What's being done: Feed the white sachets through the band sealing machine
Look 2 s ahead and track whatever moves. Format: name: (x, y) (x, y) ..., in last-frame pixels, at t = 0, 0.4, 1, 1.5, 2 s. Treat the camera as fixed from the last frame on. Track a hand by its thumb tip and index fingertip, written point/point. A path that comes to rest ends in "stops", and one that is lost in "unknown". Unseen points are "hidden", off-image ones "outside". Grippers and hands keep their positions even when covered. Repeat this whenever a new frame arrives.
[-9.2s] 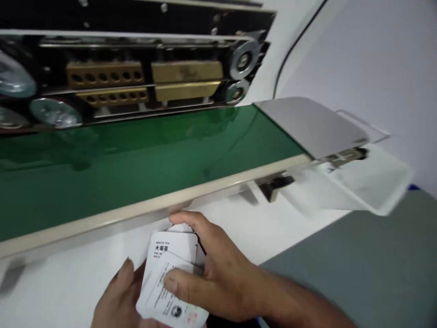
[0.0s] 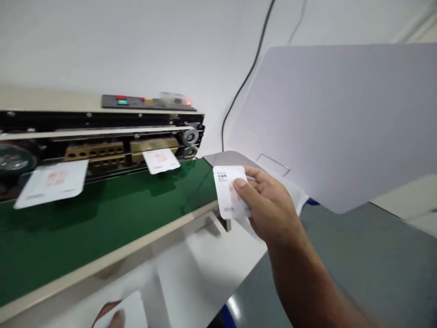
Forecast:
stack of white sachets: hidden hidden outside (137, 312) (151, 311)
white sachet: (231, 191) (228, 156) (188, 153) stops
right hand: (235, 181)/(235, 172) (232, 152)/(228, 145) (195, 146)/(205, 136) (148, 307)/(148, 311) (163, 300)/(163, 275)

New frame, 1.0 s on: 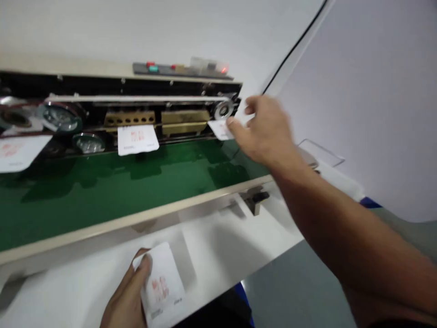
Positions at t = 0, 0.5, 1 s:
stack of white sachets: (161, 285) (167, 270) (179, 272)
left hand: (145, 254)/(149, 251) (143, 255)/(157, 259) (163, 268)/(173, 265)
right hand: (232, 120)/(243, 108) (177, 268)/(176, 271) (193, 265)/(190, 244)

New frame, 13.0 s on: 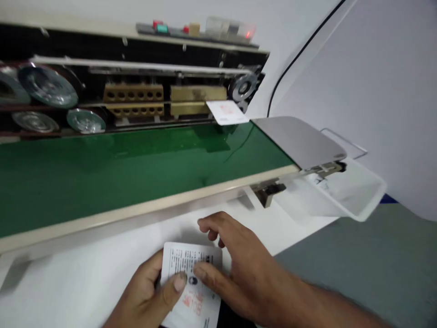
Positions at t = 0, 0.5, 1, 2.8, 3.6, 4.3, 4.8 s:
stack of white sachets: (190, 284) (173, 283) (167, 272) (167, 261) (165, 266) hidden hidden
white sachet: (197, 302) (193, 263) (187, 246) (238, 114) stops
white sachet: hidden hidden hidden hidden (182, 247) (195, 258) (297, 127)
left hand: (186, 270)/(188, 254) (173, 252)/(167, 245) (167, 252)/(157, 249) (167, 245)/(159, 238) (176, 254)/(169, 243) unknown
right hand: (203, 269)/(202, 235) (220, 269)/(210, 277) (216, 240)/(219, 224) unknown

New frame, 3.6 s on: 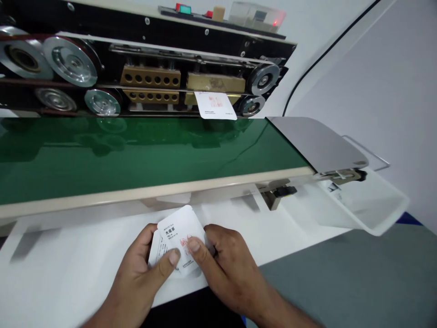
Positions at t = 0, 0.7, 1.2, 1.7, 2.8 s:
stack of white sachets: (167, 253) hidden hidden (170, 249) (183, 253)
white sachet: (184, 237) (198, 249) (324, 124) (266, 104) (266, 104)
right hand: (190, 237)/(209, 258) (210, 232)/(206, 243) (329, 120)/(318, 108) (282, 98)/(314, 73) (207, 226)/(201, 221)

